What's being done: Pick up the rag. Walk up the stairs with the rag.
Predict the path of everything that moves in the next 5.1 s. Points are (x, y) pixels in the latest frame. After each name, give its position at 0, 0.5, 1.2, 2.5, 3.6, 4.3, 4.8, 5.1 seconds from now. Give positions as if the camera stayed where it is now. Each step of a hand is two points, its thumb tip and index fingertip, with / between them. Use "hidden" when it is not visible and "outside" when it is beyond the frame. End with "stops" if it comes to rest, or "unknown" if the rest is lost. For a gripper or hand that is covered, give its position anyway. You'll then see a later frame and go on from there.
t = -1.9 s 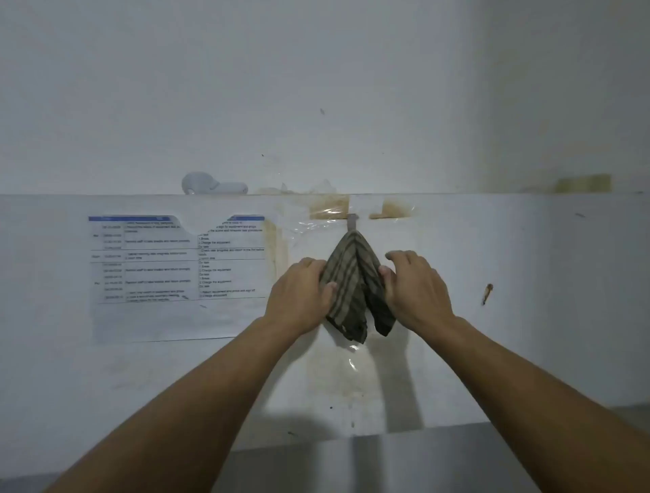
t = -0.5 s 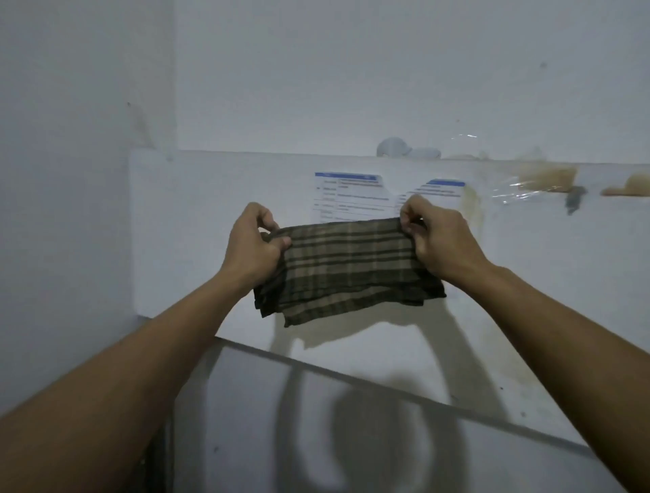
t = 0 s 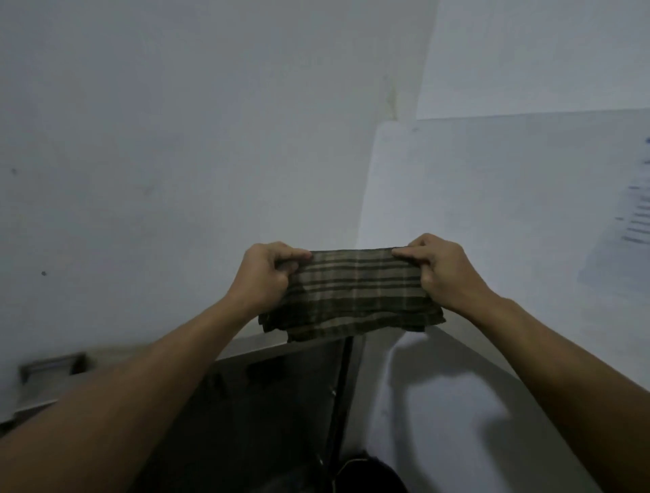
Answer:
green plaid rag: (353, 291) (158, 320) hidden hidden hidden hidden hidden hidden
left hand: (294, 261)/(308, 255) (80, 334)/(83, 299) unknown
right hand: (420, 261)/(395, 252) (213, 284)/(196, 266) unknown

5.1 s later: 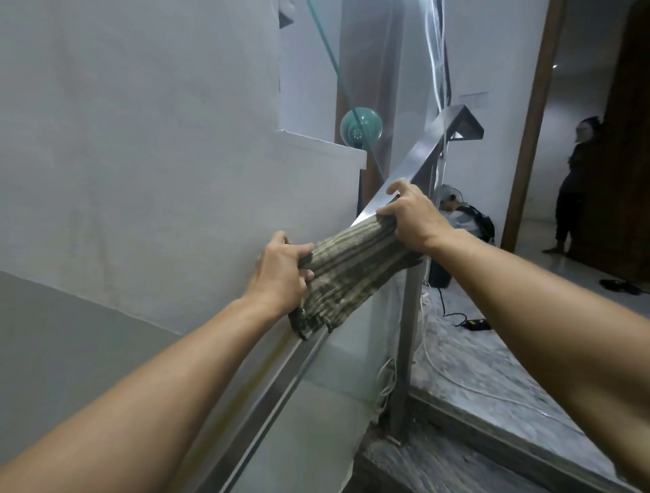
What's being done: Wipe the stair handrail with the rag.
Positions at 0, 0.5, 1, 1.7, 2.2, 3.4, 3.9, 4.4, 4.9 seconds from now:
green plaid rag: (350, 266) (364, 247) (355, 249) (292, 340) (212, 450) outside hidden hidden hidden
left hand: (306, 270)/(311, 257) (358, 259)/(351, 227) (360, 271)/(342, 237) (292, 372)/(269, 324) (218, 473)/(171, 431) outside unknown
right hand: (393, 224)/(381, 220) (376, 199)/(365, 196) (373, 217)/(364, 205) (311, 300)/(305, 272) (225, 433)/(215, 372) outside unknown

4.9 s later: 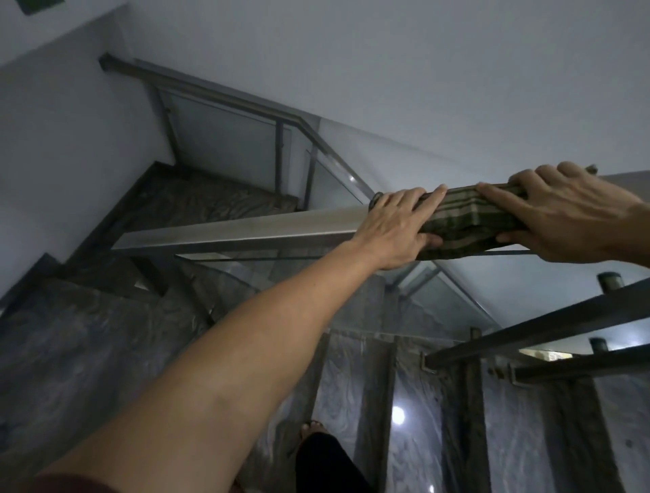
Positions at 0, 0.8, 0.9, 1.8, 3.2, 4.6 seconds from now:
green plaid rag: (465, 219) (240, 238) (222, 241) (133, 246) (126, 239) (151, 266)
left hand: (439, 235)/(439, 182) (233, 249)/(233, 213) (217, 250)/(218, 214) (134, 254)/(135, 225) (117, 249)/(144, 234) (158, 255)/(161, 266)
right hand: (489, 230)/(484, 176) (239, 244)/(246, 210) (219, 247)/(227, 213) (126, 253)/(137, 226) (120, 235)/(138, 228) (146, 273)/(139, 270)

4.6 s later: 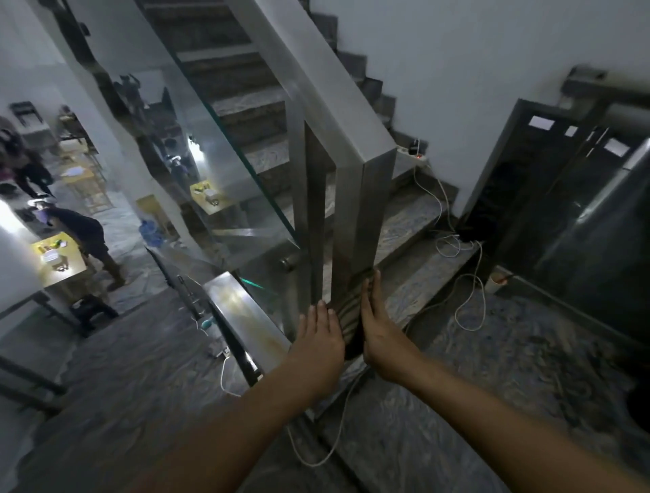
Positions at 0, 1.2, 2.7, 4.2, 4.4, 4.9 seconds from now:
green plaid rag: (350, 315) (341, 338) (273, 342) (281, 378) (292, 384) (331, 415)
left hand: (330, 355)/(330, 302) (337, 354)/(325, 324) (263, 330)/(259, 292) (266, 371)/(242, 334) (282, 383)/(251, 349) (321, 438)/(309, 418)
right hand: (365, 330)/(371, 276) (356, 335)/(362, 301) (265, 405)/(269, 355) (308, 422)/(295, 386) (324, 420)/(308, 392) (385, 439)/(356, 422)

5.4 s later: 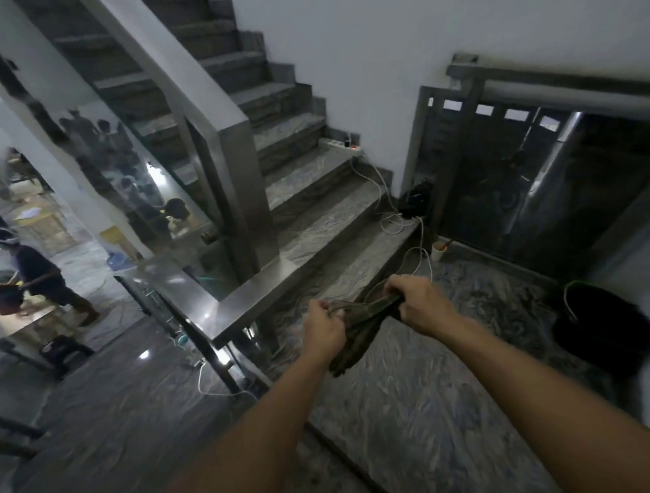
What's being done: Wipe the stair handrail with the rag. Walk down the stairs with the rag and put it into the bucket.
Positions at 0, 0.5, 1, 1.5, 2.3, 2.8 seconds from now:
green plaid rag: (361, 323) (458, 259) (503, 194) (565, 185) (618, 263) (604, 305)
left hand: (340, 308)/(330, 306) (449, 270)/(432, 255) (479, 190)/(480, 189) (538, 175)/(536, 177) (599, 249)/(604, 249) (594, 292)/(598, 290)
right hand: (390, 302)/(388, 300) (488, 249)/(479, 244) (531, 193)/(528, 190) (599, 190)/(595, 189) (642, 277)/(641, 272) (624, 318)/(621, 317)

